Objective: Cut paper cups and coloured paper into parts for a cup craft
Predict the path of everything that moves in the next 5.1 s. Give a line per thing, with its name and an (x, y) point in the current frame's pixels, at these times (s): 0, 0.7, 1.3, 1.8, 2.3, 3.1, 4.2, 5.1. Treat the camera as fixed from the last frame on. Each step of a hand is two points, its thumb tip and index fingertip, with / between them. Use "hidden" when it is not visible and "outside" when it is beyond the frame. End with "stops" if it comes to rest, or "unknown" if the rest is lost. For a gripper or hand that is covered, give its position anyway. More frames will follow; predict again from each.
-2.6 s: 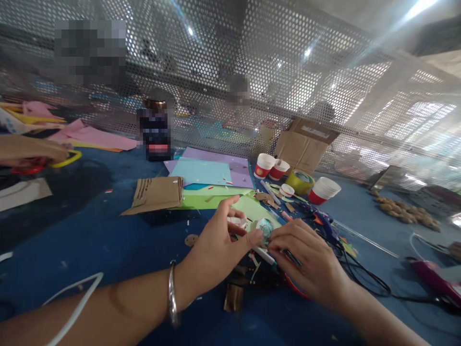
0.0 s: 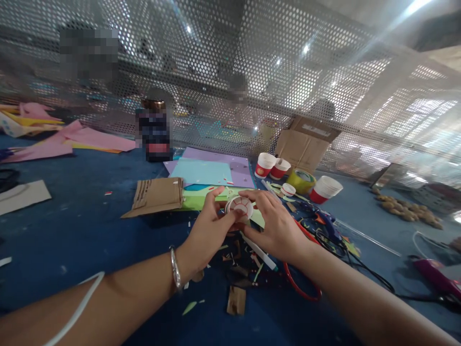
paper watch with red-patterned face: (241, 208) (240, 203) (242, 166) (246, 166) stops
paper watch with teal face: (238, 218) (238, 213) (241, 172) stops
paper watch with plain white face: (288, 190) (288, 190) (288, 190) (288, 190) (290, 187) (279, 247) (277, 234) (271, 231)
left hand: (245, 206)/(227, 189) (239, 202)/(222, 189) (244, 223)/(241, 193) (243, 220)/(242, 196) (244, 222)/(245, 200) (286, 258)/(278, 221) (267, 229)/(266, 222) (256, 218)/(264, 221)
right hand: (248, 224)/(239, 197) (238, 217)/(234, 189) (240, 173)/(243, 159) (278, 179)/(279, 180) (290, 187)/(293, 191) (288, 251)/(287, 258) (282, 237)/(286, 248) (275, 236)/(284, 251)

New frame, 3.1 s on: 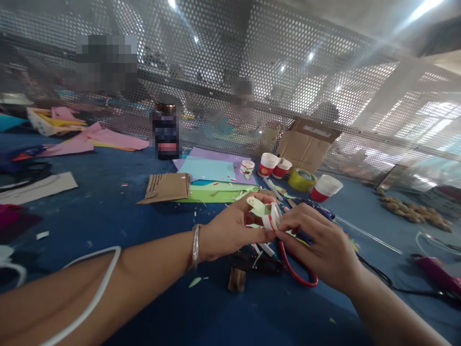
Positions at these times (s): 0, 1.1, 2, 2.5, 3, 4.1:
paper watch with plain white face: (272, 217) (270, 210) (267, 213) (264, 209) (263, 208) (272, 212)
left hand: (280, 235)/(275, 206) (264, 212)/(264, 207) (256, 206)/(263, 209) (253, 202)/(261, 206) (253, 202)/(261, 205) (271, 220)/(265, 197)
right hand: (282, 232)/(282, 237) (278, 221)/(283, 233) (273, 222)/(281, 237) (272, 223)/(275, 236) (270, 224)/(275, 237) (284, 213)/(283, 220)

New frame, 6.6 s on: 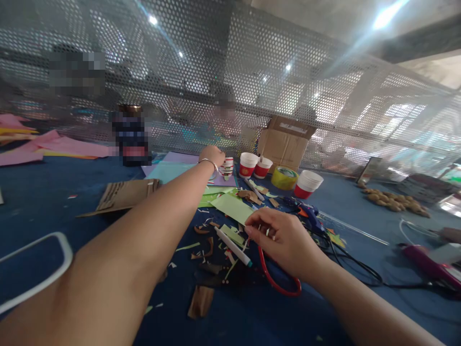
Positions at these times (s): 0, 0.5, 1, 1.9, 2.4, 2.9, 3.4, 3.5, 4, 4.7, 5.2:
light green paper piece: (235, 209) (235, 209) (250, 221) (249, 218) (241, 206) (230, 192) (234, 205) (235, 204) (217, 187) (161, 225) (159, 222)
left hand: (225, 154)/(221, 150) (225, 159)/(223, 152) (231, 202)/(229, 193) (222, 192)/(221, 188) unknown
right hand: (250, 229)/(247, 232) (267, 210)/(266, 214) (297, 193)/(295, 196) (284, 205)/(285, 210) (273, 200)/(269, 203) (249, 220)/(246, 206) (253, 217)/(258, 223) (253, 216)/(260, 226) (254, 244)/(256, 242) (277, 248)/(266, 248) (276, 246)/(265, 248)

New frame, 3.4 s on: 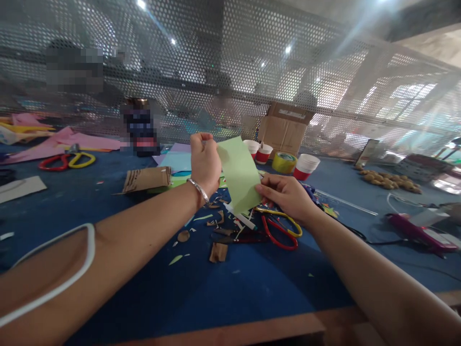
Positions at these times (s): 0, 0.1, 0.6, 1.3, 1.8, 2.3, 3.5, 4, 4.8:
light green paper piece: (240, 174) (240, 173) (224, 164) (179, 198) (171, 196) stops
white marker pen: (243, 218) (243, 218) (243, 218) (243, 218) (243, 218) (242, 217) (243, 197) (237, 202) (228, 199)
light blue marker cap: (187, 220) (187, 220) (187, 220) (187, 220) hidden hidden (210, 173) (220, 189) (216, 183)
left hand: (218, 143)/(211, 137) (227, 145)/(218, 138) (222, 159)/(231, 151) (186, 184)/(195, 184) (230, 210)/(236, 214) (234, 214)/(233, 218) (222, 178)/(224, 180) (226, 182)/(232, 178) (223, 178)/(225, 170)
right hand: (255, 187)/(259, 194) (255, 187)/(261, 195) (257, 210)/(259, 210) (276, 214)/(267, 215) (275, 212)/(266, 215) (249, 221)/(254, 222) (252, 210)/(257, 215) (249, 216)/(254, 219) (243, 217)/(249, 222)

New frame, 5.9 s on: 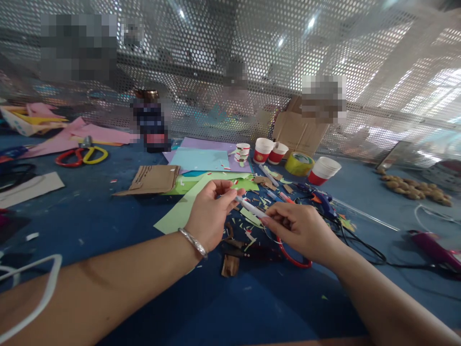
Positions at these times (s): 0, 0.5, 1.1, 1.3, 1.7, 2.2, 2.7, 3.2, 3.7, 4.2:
white marker pen: (252, 209) (260, 204) (293, 188) (295, 193) (293, 203) (282, 199) stops
light blue marker cap: (236, 197) (243, 194) (277, 181) (281, 189) (280, 193) (273, 189) (273, 189) hidden hidden hidden
red and white paper cup: (263, 151) (263, 151) (263, 151) (263, 151) (263, 151) (263, 151) (261, 149) (242, 191) (235, 192) (216, 164)
red and white paper cup: hidden hidden hidden hidden hidden hidden hidden (251, 184) (258, 179) (243, 196)
left hand: (239, 189)/(232, 187) (246, 188)/(241, 177) (236, 181)/(234, 175) (239, 186)/(239, 182) (262, 229)/(269, 230) (263, 239)/(274, 239) (255, 220)/(266, 217) (254, 204)/(247, 171) (242, 199)/(242, 170) (229, 171)/(210, 141)
right hand: (264, 220)/(268, 227) (270, 213)/(272, 223) (301, 197)/(304, 204) (305, 200)/(310, 207) (302, 204)/(307, 212) (271, 152)/(271, 151) (268, 151)/(267, 151) (259, 200)/(257, 201) (272, 187)/(272, 190) (257, 205)/(258, 207)

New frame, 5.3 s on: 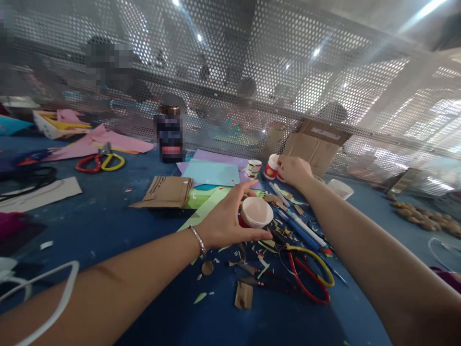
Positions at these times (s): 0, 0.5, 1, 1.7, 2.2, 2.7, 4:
red and white paper cup: (254, 215) (253, 205) (259, 222) (239, 192) (243, 192) (246, 187) (263, 196)
red and white paper cup: (257, 210) (256, 200) (271, 220) (280, 215) (280, 215) (280, 215) hidden
scissors with red and yellow handles: (303, 265) (303, 265) (303, 265) (307, 267) (307, 254) (304, 233) (303, 241)
left hand: (269, 237)/(258, 182) (263, 223)/(252, 188) (271, 242)/(267, 205) (251, 191)/(234, 173) (246, 187)/(237, 185) (247, 188)/(241, 183) (266, 208)/(254, 193)
right hand: (278, 166)/(278, 167) (274, 169)/(275, 168) (281, 222)/(280, 230) (302, 250)/(309, 257) (313, 260)/(303, 246) (304, 237)/(298, 222) (294, 248)/(285, 247)

